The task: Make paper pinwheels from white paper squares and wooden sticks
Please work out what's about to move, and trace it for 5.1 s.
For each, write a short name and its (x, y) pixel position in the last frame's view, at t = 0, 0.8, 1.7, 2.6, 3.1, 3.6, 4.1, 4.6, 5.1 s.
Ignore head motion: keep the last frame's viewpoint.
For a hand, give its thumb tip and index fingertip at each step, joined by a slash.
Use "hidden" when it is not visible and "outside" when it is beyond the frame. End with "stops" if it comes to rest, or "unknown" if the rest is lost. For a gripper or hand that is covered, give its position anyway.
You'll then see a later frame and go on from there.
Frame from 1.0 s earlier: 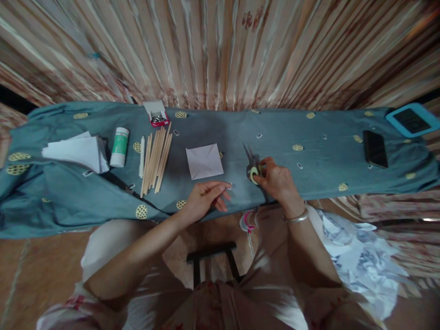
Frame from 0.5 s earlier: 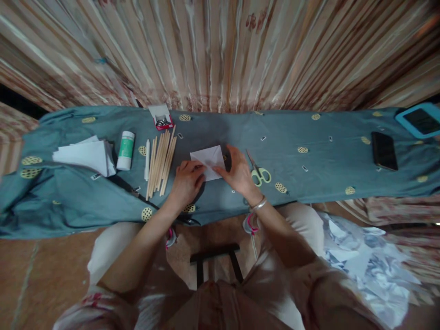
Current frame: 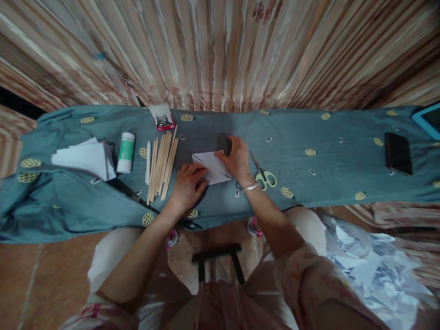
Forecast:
green and white glue stick: (126, 152) (126, 152) (126, 152) (149, 147) (221, 170) (234, 155) (231, 153) (224, 151) (218, 149)
white glue stick cap: (124, 166) (124, 166) (124, 166) (176, 179) (210, 187) (184, 176) (182, 174) stops
left hand: (207, 182)/(209, 173) (213, 185)/(213, 179) (210, 180)/(211, 177) (153, 154)/(145, 140) (216, 176)/(220, 182) (197, 173)/(198, 166) (197, 179)/(206, 168) (220, 195)/(220, 176) (220, 196)/(219, 176)
right hand: (218, 151)/(227, 138) (227, 167)/(217, 161) (230, 175)/(218, 172) (228, 167)/(221, 162) (227, 164)/(221, 164) (237, 150)/(233, 157) (232, 154)/(231, 155) unknown

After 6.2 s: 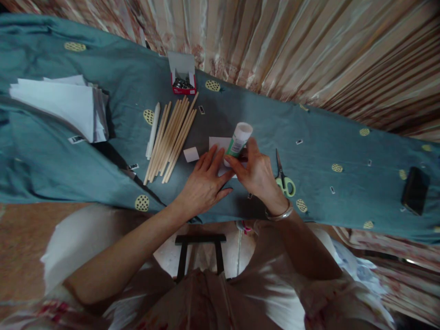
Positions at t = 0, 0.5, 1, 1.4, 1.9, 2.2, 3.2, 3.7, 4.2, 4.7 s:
green and white glue stick: (238, 142) (245, 143) (245, 136) (241, 135) (240, 139) (246, 139) (268, 138) (268, 139) (249, 150) (241, 155)
white glue stick cap: (191, 154) (191, 154) (191, 154) (191, 154) (191, 154) (191, 154) (191, 154) (195, 154) (215, 156) (220, 160)
left hand: (231, 190)/(234, 170) (231, 191)/(236, 169) (230, 191)/(236, 170) (230, 190)/(237, 169) (230, 191)/(236, 170) (230, 191)/(235, 170) (230, 187)/(235, 165) (198, 161)/(199, 152) (219, 163)/(217, 150) (220, 167)/(220, 153)
right hand: (226, 157)/(234, 146) (232, 155)/(241, 149) (232, 148)/(242, 144) (227, 148)/(238, 141) (226, 154)/(236, 145) (232, 153)/(242, 148) (272, 133)/(264, 139) (275, 134)/(265, 141) (257, 150)/(250, 150) (252, 154)/(241, 156)

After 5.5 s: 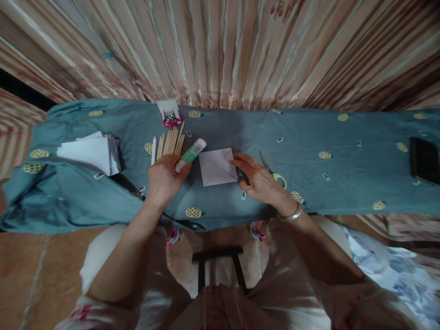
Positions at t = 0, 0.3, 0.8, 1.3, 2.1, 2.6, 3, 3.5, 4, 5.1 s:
white paper square with diagonal cuts: (218, 167) (218, 166) (218, 164) (230, 180) stops
left hand: (188, 164)/(183, 166) (203, 172)/(196, 158) (221, 182)/(218, 183) (229, 199)/(229, 199) (227, 202)/(235, 196) (229, 201)/(234, 197) stops
right hand: (244, 179)/(229, 164) (240, 180)/(229, 171) (238, 182)/(229, 173) (243, 200)/(238, 196) (237, 191)/(236, 193) (235, 191)/(237, 191) (236, 192)/(236, 189) (236, 192)/(235, 191) (236, 193)/(236, 192) (237, 196)/(225, 188)

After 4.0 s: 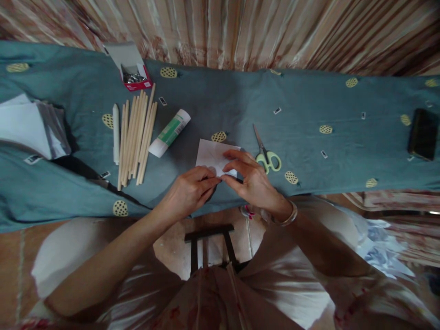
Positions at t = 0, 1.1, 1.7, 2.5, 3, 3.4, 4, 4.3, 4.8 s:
left hand: (216, 185)/(222, 182) (216, 185)/(219, 183) (208, 177)/(210, 175) (214, 179)/(214, 178) (211, 190)/(211, 187) (211, 190)/(218, 183) stops
right hand: (223, 176)/(223, 175) (225, 179)/(211, 171) (241, 162)/(228, 151) (232, 178)/(224, 166) (230, 183)/(227, 186) (224, 178)/(223, 182) (223, 176)/(224, 179) stops

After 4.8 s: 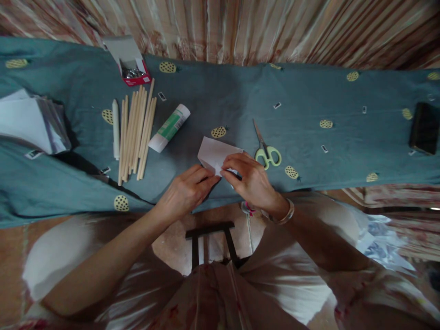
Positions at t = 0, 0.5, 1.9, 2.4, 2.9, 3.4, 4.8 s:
left hand: (213, 184)/(219, 181) (214, 184)/(220, 180) (217, 180)/(216, 176) (202, 170)/(206, 169) (215, 184)/(214, 174) (213, 183)/(217, 177) (212, 189)/(220, 180)
right hand: (222, 171)/(221, 173) (224, 171)/(216, 167) (230, 171)/(214, 166) (244, 167)/(229, 162) (241, 175)/(228, 170) (236, 184)/(230, 173) (219, 171)/(220, 174)

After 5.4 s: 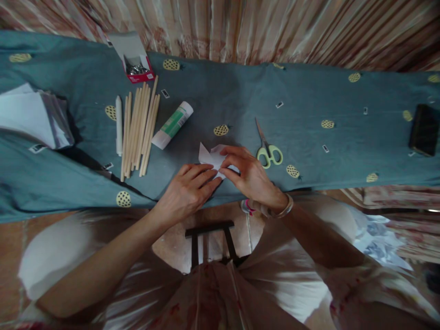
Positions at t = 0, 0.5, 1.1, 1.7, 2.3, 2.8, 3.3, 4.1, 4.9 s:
left hand: (213, 187)/(221, 180) (213, 187)/(222, 181) (214, 187)/(222, 181) (213, 187)/(221, 182) (216, 187)/(219, 183) (212, 185)/(219, 179) (203, 175)/(211, 170) (212, 187)/(213, 187) (214, 189)/(220, 183)
right hand: (220, 169)/(222, 171) (220, 170)/(222, 170) (220, 170)/(219, 169) (224, 174)/(214, 171) (223, 178)/(209, 170) (240, 159)/(227, 147) (238, 166)/(231, 167) (230, 180)/(224, 181) (224, 173)/(223, 177)

